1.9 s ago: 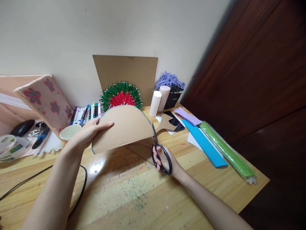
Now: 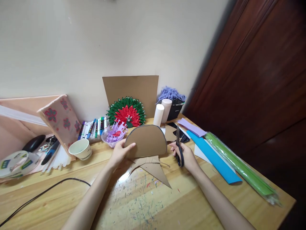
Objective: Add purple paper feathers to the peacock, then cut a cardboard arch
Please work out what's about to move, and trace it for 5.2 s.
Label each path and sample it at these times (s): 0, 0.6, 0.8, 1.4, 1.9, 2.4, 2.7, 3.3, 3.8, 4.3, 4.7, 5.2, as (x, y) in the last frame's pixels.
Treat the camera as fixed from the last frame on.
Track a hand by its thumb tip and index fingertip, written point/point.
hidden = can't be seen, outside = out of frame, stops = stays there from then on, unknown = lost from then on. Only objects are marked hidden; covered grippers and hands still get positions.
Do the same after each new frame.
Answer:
semicircular cardboard arch: (146, 141) (139, 159) (139, 159) (134, 160) (132, 164) (133, 166) (137, 159) (148, 165) (153, 135) (147, 144) (144, 138) (146, 140)
black scissors: (179, 147) (168, 165) (168, 165) (164, 167) (163, 170) (164, 168) (169, 162) (175, 155) (173, 157) (175, 155) (170, 157) (172, 158)
left hand: (136, 144)/(134, 142) (128, 145)/(125, 145) (128, 145)/(124, 146) (125, 146)/(119, 148) (123, 147)/(118, 149) (124, 149)/(122, 149) (127, 143)/(123, 146) (138, 147)/(137, 146) (144, 145)/(143, 140) (139, 142)/(138, 140) (140, 139)/(136, 132) (143, 142)/(139, 135)
right hand: (173, 144)/(170, 146) (176, 158)/(165, 177) (174, 158)/(165, 176) (162, 163)/(164, 175) (165, 167)/(161, 178) (163, 167)/(164, 176) (171, 156)/(163, 168) (165, 155)/(168, 154) (162, 155)/(161, 159) (165, 151)/(166, 155) (172, 148)/(160, 159) (179, 150)/(166, 162)

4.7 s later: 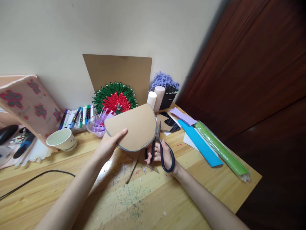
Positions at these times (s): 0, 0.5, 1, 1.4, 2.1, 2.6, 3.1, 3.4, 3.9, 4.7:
semicircular cardboard arch: (132, 127) (135, 129) (134, 128) (134, 130) (135, 132) (134, 135) (134, 136) (135, 140) stops
black scissors: (159, 146) (161, 146) (161, 146) (162, 146) (165, 145) stops
left hand: (127, 129)/(124, 121) (131, 132)/(127, 124) (130, 130)/(126, 121) (129, 131)/(126, 123) (130, 134)/(128, 124) (127, 134)/(126, 125) (127, 136)/(126, 126) (127, 137)/(126, 127) stops
right hand: (161, 137)/(149, 148) (168, 139)/(155, 150) (162, 142)/(155, 151) (166, 141)/(155, 150) (169, 141)/(157, 150) (169, 141)/(156, 149) (164, 141)/(157, 151) (169, 140)/(155, 153) (165, 139)/(158, 153) (169, 140)/(157, 150)

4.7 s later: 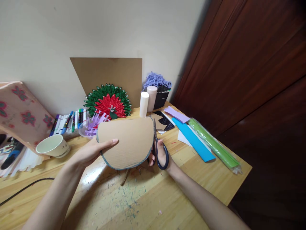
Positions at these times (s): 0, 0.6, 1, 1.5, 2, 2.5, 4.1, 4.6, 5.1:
semicircular cardboard arch: (127, 142) (124, 143) (127, 162) (128, 133) (123, 111) (127, 113) (123, 110) stops
black scissors: (157, 145) (157, 143) (156, 142) (158, 143) (158, 146) (161, 143) (166, 151) (163, 150) (162, 150)
thin cardboard strip: (125, 178) (125, 178) (125, 178) (125, 178) (125, 178) (125, 178) (108, 174) hidden hidden
left hand: (117, 140)/(119, 131) (113, 139)/(115, 134) (114, 152)/(116, 145) (111, 129)/(116, 129) (112, 103)/(113, 105) (121, 107)/(122, 106) (111, 164)/(110, 167) (82, 131)/(86, 134) (81, 111)/(85, 113)
right hand: (160, 140)/(150, 150) (158, 139)/(152, 150) (150, 142)/(152, 149) (148, 141)/(149, 144) (148, 141)/(148, 148) (150, 139)/(149, 146) (166, 152)/(169, 151) (163, 151)/(168, 151) (162, 150)/(167, 150)

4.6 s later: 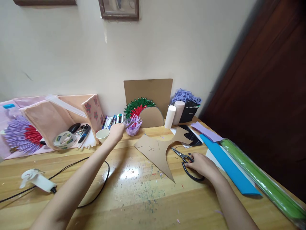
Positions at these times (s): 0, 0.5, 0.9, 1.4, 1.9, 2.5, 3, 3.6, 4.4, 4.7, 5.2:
black scissors: (186, 160) (185, 160) (184, 159) (184, 161) (188, 168) stops
large irregular cardboard offcut: (159, 149) (159, 149) (159, 149) (159, 149) (159, 155) (169, 144) (194, 130) (171, 128) (164, 143) (156, 165) (151, 138)
left hand: (123, 128)/(124, 131) (125, 114)/(127, 116) (142, 126)/(143, 122) (135, 125)/(135, 123) (153, 146)/(156, 142) (152, 133)/(156, 132) (173, 158)/(177, 160) (151, 160)/(154, 164) (123, 168)/(122, 172) (121, 197)/(122, 184) (113, 165)/(113, 158)
right hand: (187, 163)/(192, 164) (186, 162)/(191, 163) (184, 161)/(189, 162) (190, 168)/(190, 164) (175, 150)/(174, 153) (164, 149)/(167, 156) (186, 142)/(187, 148) (165, 139)/(166, 144) (161, 151)/(160, 153) (161, 170)/(172, 170) (152, 145)/(159, 147)

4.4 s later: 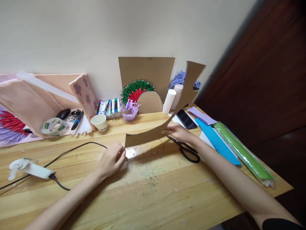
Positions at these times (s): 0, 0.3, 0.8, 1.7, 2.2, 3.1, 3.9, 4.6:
semicircular cardboard arch: (150, 103) (150, 103) (150, 103) (150, 103) (150, 103) (150, 103) (150, 103) (158, 89)
large irregular cardboard offcut: (165, 127) (157, 148) (151, 122) (160, 156) (159, 100) (144, 94) (147, 99) (154, 98)
left hand: (124, 152)/(123, 155) (126, 178)/(125, 166) (113, 150)/(113, 143) (113, 153)/(115, 151) (114, 140)/(117, 136) (128, 124)/(131, 125) (129, 122)/(131, 125) (129, 121)/(130, 124)
right hand: (161, 134)/(160, 137) (162, 151)/(173, 151) (152, 129)/(159, 131) (166, 157)/(172, 157) (158, 103)/(158, 106) (143, 102)/(143, 103) (151, 96)/(153, 95) (156, 80)/(155, 81)

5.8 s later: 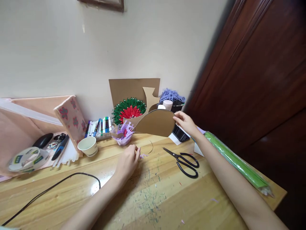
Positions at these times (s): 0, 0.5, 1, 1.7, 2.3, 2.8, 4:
semicircular cardboard arch: (155, 123) (157, 135) (161, 134) (156, 181) (154, 192) (176, 155) (157, 166)
left hand: (139, 149)/(138, 155) (140, 152)/(138, 159) (136, 147)/(136, 146) (141, 202)/(139, 176) (140, 197)/(134, 171) (123, 175)/(123, 164) (139, 162)/(141, 160)
right hand: (172, 118)/(173, 119) (170, 129)/(167, 127) (171, 126)/(170, 127) (171, 158)/(171, 156) (163, 180)/(163, 168) (186, 152)/(188, 147) (162, 169)/(167, 160)

